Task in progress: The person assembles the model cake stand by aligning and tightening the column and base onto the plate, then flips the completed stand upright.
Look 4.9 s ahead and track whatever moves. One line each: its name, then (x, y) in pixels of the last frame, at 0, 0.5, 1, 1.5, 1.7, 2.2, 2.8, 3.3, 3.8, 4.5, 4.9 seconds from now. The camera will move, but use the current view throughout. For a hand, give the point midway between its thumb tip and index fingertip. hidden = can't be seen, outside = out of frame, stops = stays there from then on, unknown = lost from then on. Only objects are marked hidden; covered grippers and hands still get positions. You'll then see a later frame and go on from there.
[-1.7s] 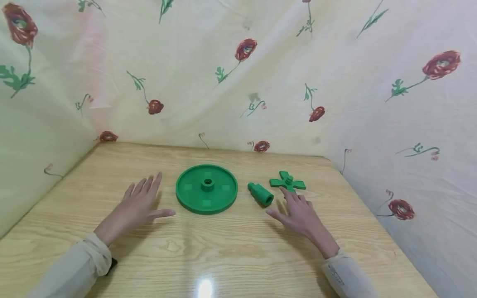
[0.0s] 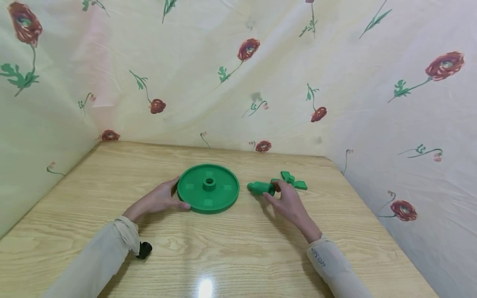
green cylindrical column: (261, 188) (245, 173) (219, 173) (214, 174) (212, 174) stops
right hand: (275, 189) (257, 170) (230, 167) (223, 166) (220, 165) (217, 165) stops

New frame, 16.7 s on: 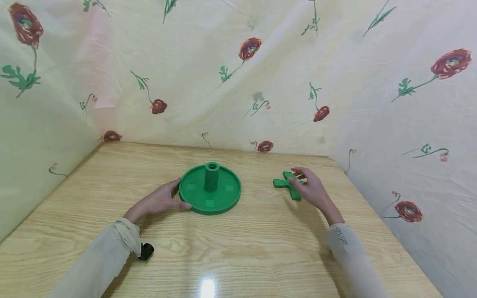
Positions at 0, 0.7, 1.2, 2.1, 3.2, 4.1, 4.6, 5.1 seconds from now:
green cross-shaped base: (291, 184) (291, 184) (291, 184) (291, 184) (282, 172) (253, 161) (242, 159) (236, 153)
right hand: (298, 174) (312, 179) (313, 183) (311, 186) (304, 178) (276, 166) (268, 165) (260, 160)

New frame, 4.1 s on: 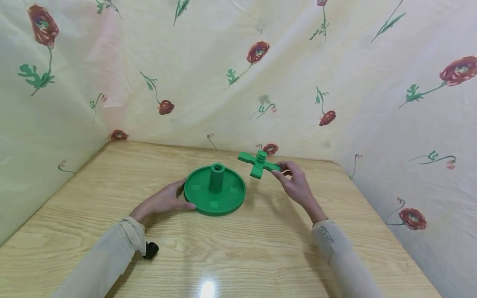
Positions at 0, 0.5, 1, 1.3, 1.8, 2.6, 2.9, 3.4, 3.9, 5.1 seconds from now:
green cross-shaped base: (259, 163) (249, 161) (243, 155) (241, 157) (234, 161) (221, 159) (218, 161) (219, 164) stops
right hand: (281, 169) (273, 167) (266, 163) (264, 160) (260, 158) (246, 161) (243, 162) (241, 168) (242, 171) (236, 178)

